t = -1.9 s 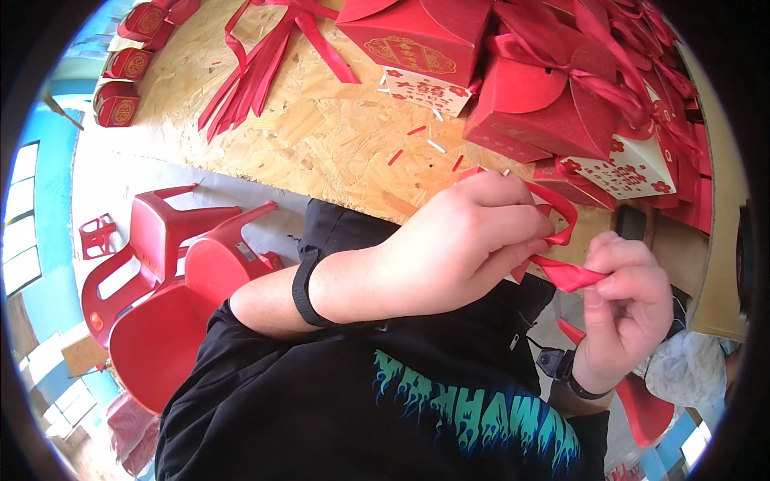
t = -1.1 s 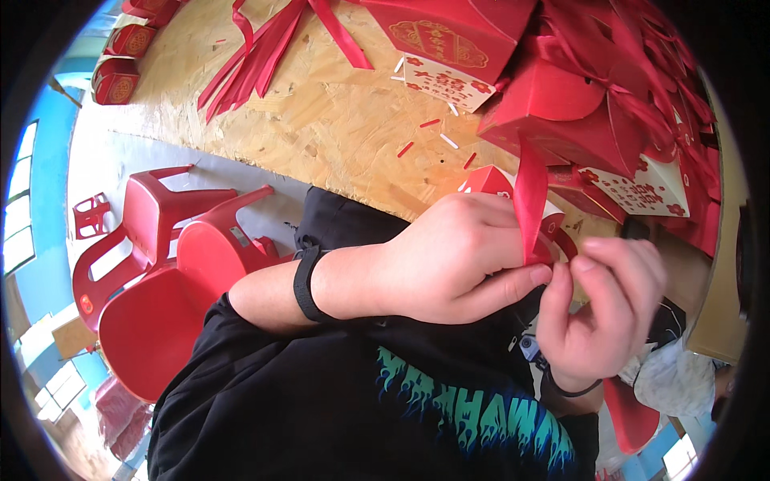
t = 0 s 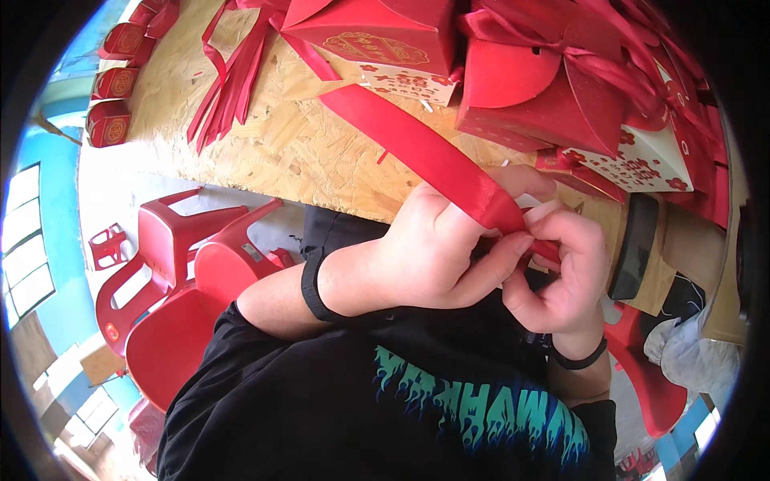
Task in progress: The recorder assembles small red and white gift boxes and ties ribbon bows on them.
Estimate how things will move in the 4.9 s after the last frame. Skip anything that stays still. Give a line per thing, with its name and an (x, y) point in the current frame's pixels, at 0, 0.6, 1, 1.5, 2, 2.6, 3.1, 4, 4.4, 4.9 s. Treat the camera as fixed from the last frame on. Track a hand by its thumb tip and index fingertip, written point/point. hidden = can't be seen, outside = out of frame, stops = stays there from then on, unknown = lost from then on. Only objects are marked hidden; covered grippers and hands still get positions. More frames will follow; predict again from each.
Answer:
white and red floral gift box: (529, 222) (529, 229) (524, 239) (454, 298) (396, 341) (441, 405) (408, 382) (449, 372) (441, 366) (430, 268)
red satin ribbon: (463, 180) (478, 166) (499, 164) (499, 131) (389, 285) (476, 390) (411, 350) (469, 351) (472, 352) (458, 255)
left hand: (515, 232)/(520, 213) (516, 225)/(526, 209) (513, 213)/(536, 179) (516, 159)/(506, 140) (432, 315)/(454, 288) (489, 407)/(526, 402) (445, 357)/(456, 314) (446, 368)/(459, 373) (443, 350)/(444, 342) (333, 205)/(347, 215)
right hand: (507, 259)/(530, 222) (508, 252)/(530, 212) (504, 241)/(530, 200) (508, 191)/(531, 139) (406, 342)/(427, 329) (456, 398)/(499, 405) (450, 388)/(439, 399) (494, 348)/(487, 345) (494, 353)/(490, 354) (531, 289)/(544, 280)

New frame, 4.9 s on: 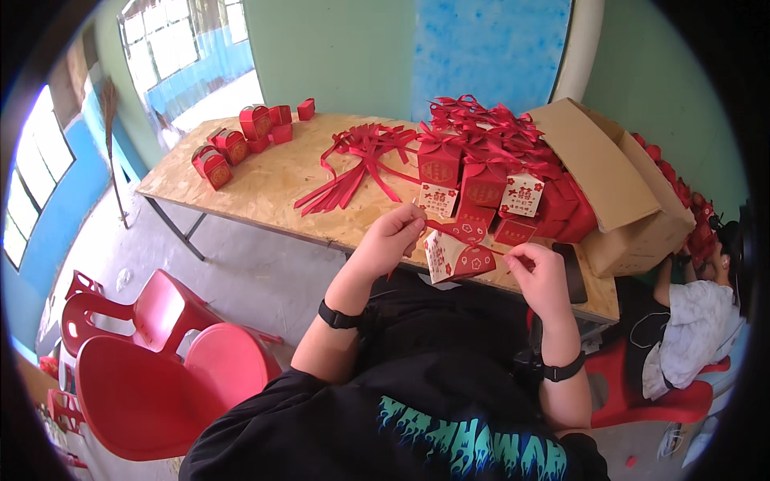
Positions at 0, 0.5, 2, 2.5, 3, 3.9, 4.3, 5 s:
white and red floral gift box: (457, 256) (473, 267) (483, 290) (495, 265) (484, 261) stops
red satin ribbon: (469, 240) (484, 246) (488, 271) (498, 248) (493, 246) (500, 244) (500, 244) (508, 241)
left hand: (419, 216)/(422, 225) (442, 230)/(439, 232) (463, 252)/(460, 253) (469, 238)/(465, 240) (460, 238)/(457, 232) (486, 224)/(472, 237) (469, 219)/(463, 227) (465, 223)/(468, 210)
right hand: (506, 255)/(511, 254) (522, 240)/(524, 245) (513, 262)/(514, 266) (523, 231)/(521, 236) (515, 253)/(511, 267) (517, 241)/(502, 226) (534, 240)/(522, 238) (515, 246)/(500, 223)

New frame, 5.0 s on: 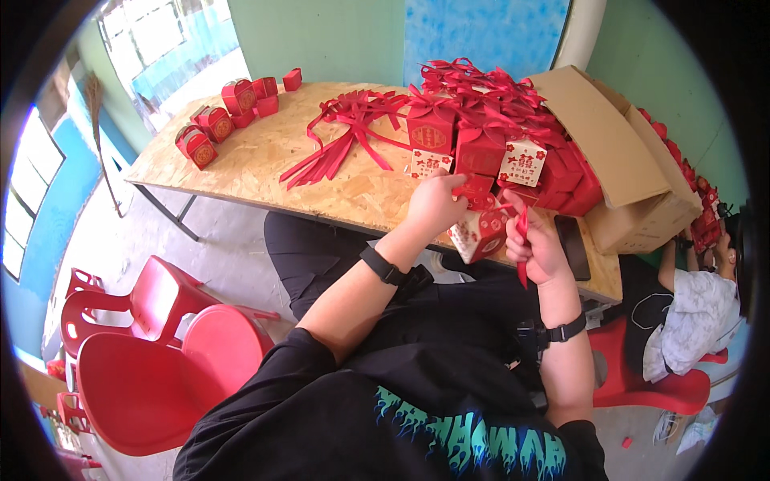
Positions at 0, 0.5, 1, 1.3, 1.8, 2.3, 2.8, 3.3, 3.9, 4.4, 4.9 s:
white and red floral gift box: (479, 232) (479, 232) (475, 247) (474, 251) (476, 250) (474, 246) (475, 245) (475, 245) (428, 235) (350, 125) (381, 92)
red satin ribbon: (508, 213) (494, 203) (487, 215) (491, 222) (483, 226) (481, 226) (481, 227) (482, 222) (434, 213) (352, 103) (384, 80)
left hand: (461, 192)/(465, 178) (495, 204)/(473, 199) (495, 214)/(470, 216) (486, 223)/(480, 218) (466, 213)/(474, 214) (456, 209)/(466, 211) (456, 210)/(467, 213) (472, 224)/(467, 206) (420, 242)/(431, 196) (357, 128)/(350, 97) (399, 98)/(386, 80)
right hand: (515, 218)/(499, 193) (503, 201)/(496, 177) (488, 217)/(482, 198) (489, 223)/(496, 213) (487, 227)/(501, 234) (501, 232)/(513, 237) (507, 232)/(516, 235) (496, 227)/(509, 232) (508, 224)/(508, 220) (486, 245)/(482, 240) (475, 272)/(466, 264)

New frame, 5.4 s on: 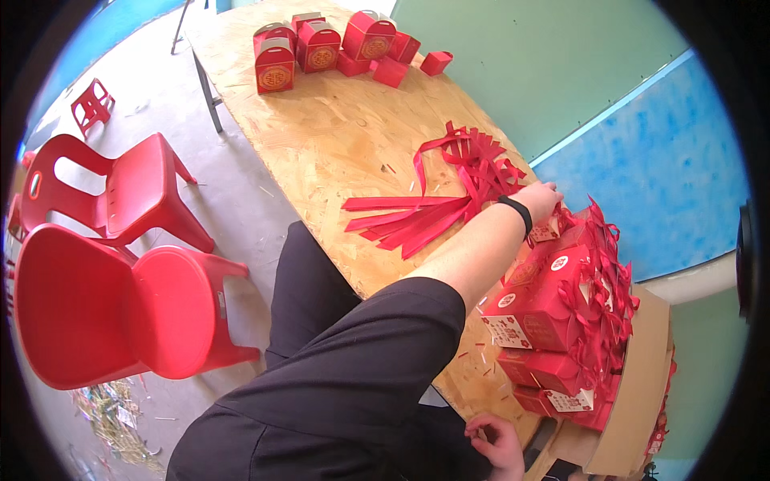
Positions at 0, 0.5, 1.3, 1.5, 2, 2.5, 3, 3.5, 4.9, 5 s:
black smartphone: (539, 443) (539, 443) (539, 443) (539, 443) (539, 443) (539, 443) (539, 443) (530, 442) (468, 384) (460, 372)
small plain red box: (389, 72) (389, 72) (389, 72) (389, 72) (389, 72) (381, 69) (386, 72) (382, 65) (494, 138) (519, 267)
left hand: (541, 216)/(559, 198) (495, 190)/(502, 179) (444, 122)/(443, 107) (369, 70)/(371, 48) (296, 65)/(295, 34) (368, 78)/(372, 52) (378, 80)/(372, 58) (373, 69)/(365, 46) (421, 157)/(438, 106) (461, 280)/(488, 197)
right hand: (469, 441)/(469, 426) (475, 431)/(472, 420) (481, 440)/(478, 429) (480, 442)/(479, 431) (477, 437)/(476, 426) (473, 444)/(471, 433) (496, 448)/(498, 440) (512, 457)/(540, 448) (461, 412)/(491, 380) (455, 399)/(484, 371)

